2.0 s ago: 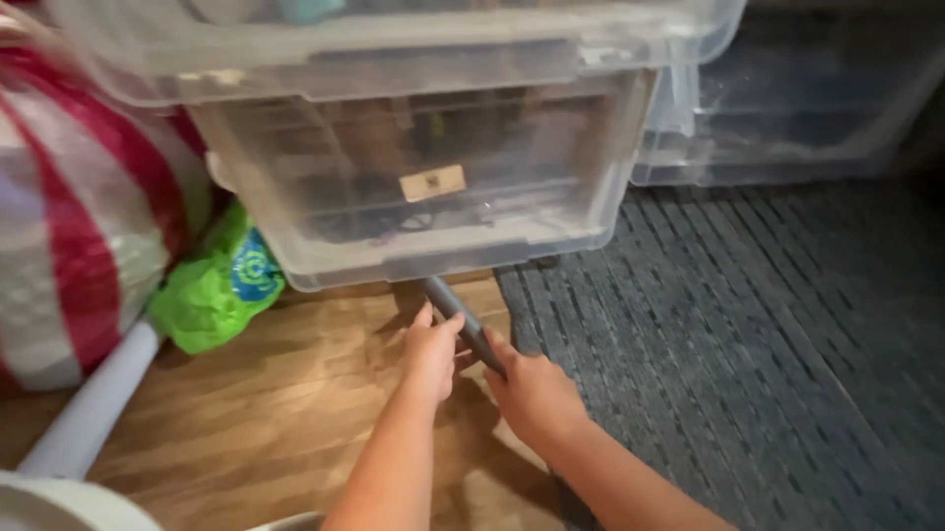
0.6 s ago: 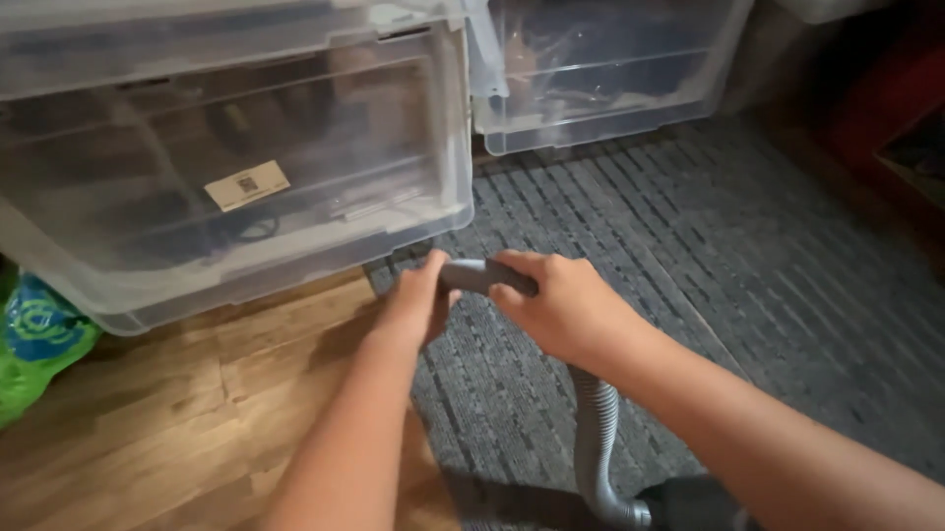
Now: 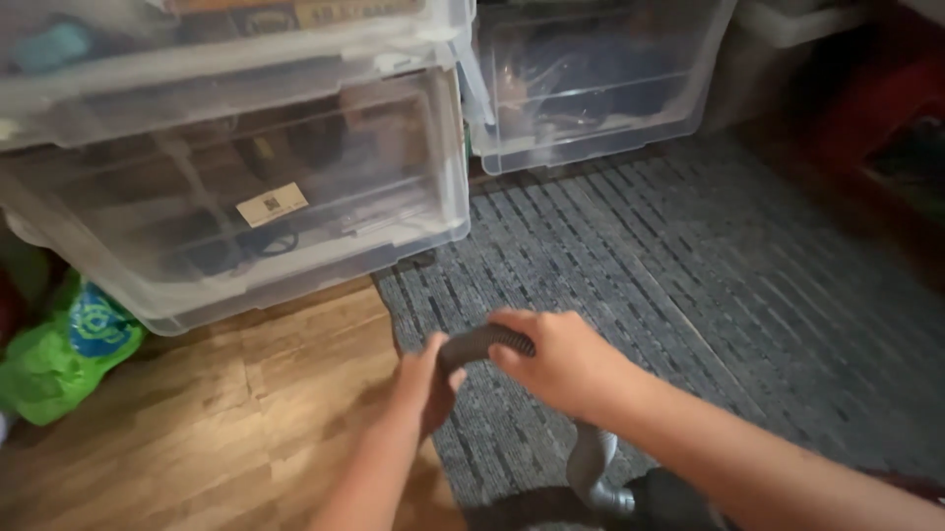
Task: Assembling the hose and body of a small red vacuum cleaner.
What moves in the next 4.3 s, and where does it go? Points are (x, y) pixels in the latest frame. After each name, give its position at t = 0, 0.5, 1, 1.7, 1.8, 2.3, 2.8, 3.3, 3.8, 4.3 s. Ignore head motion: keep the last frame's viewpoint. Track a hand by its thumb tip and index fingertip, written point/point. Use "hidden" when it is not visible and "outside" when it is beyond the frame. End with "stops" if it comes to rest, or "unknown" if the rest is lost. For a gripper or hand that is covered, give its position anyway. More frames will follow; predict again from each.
grey ribbed vacuum hose: (526, 347) (534, 365) (531, 325) (523, 335) (521, 337) (528, 324) (515, 311) (518, 331) (509, 352) (519, 332)
left hand: (461, 375)/(452, 348) (470, 422)/(469, 385) (457, 344)/(445, 315) (443, 349)/(431, 326) (440, 347)/(427, 322) (417, 321)/(431, 345) (401, 259)/(407, 272) (430, 321)/(412, 299) (445, 365)/(435, 334) (428, 333)/(411, 315)
right hand: (493, 353)/(490, 318) (502, 379)/(495, 341) (501, 339)/(497, 296) (488, 352)/(479, 302) (489, 348)/(480, 298) (499, 342)/(495, 305) (498, 325)/(492, 272) (500, 335)/(491, 290) (488, 359)/(480, 305) (495, 341)/(488, 289)

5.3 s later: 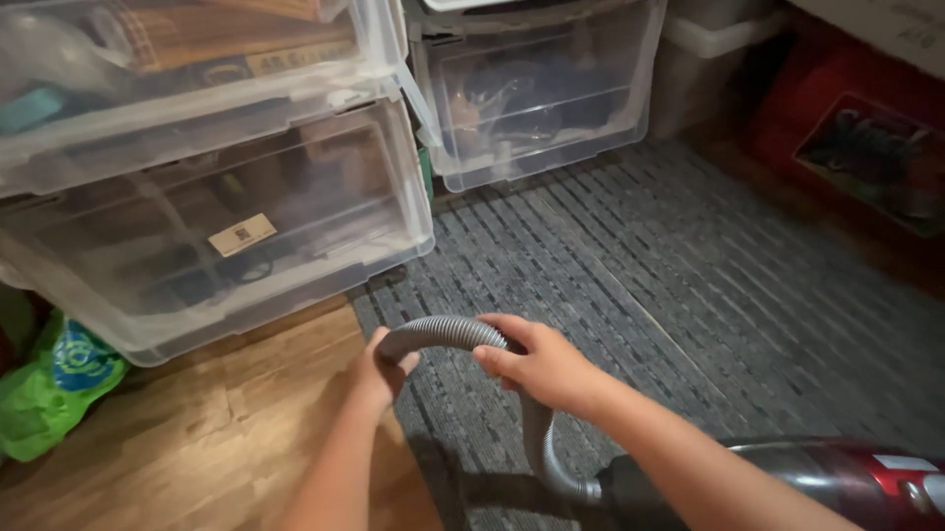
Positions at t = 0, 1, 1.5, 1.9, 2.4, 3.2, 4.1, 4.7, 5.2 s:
grey ribbed vacuum hose: (502, 345) (533, 319) (551, 317) (567, 322) (556, 322) (502, 339) (498, 322) (521, 327) (555, 332)
left hand: (421, 356)/(402, 342) (445, 312)/(431, 297) (468, 377)/(456, 350) (472, 395)/(460, 362) (463, 336)/(447, 318) (404, 363)/(394, 345) (392, 304)/(376, 291) (415, 348)/(399, 335) (458, 399)/(445, 374)
right hand: (479, 349)/(475, 319) (515, 320)/(514, 327) (541, 314)/(536, 329) (542, 315)/(543, 328) (537, 318)/(539, 329) (476, 345)/(482, 350) (481, 322)/(485, 337) (506, 327)/(506, 342) (522, 340)/(534, 350)

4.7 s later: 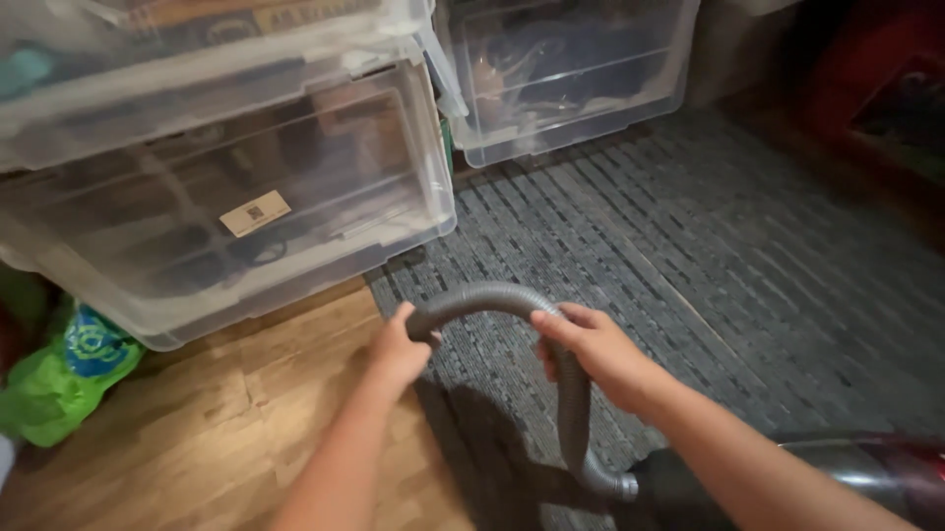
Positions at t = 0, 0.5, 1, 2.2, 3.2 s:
grey ribbed vacuum hose: (549, 316) (587, 323) (554, 314) (560, 312) (615, 314)
left hand: (437, 334)/(420, 320) (482, 388)/(468, 362) (451, 311)/(437, 285) (459, 327)/(442, 307) (535, 395)/(525, 361)
right hand: (537, 317)/(535, 332) (556, 332)/(566, 342) (519, 316)/(524, 312) (531, 306)/(536, 313) (585, 302)/(576, 297)

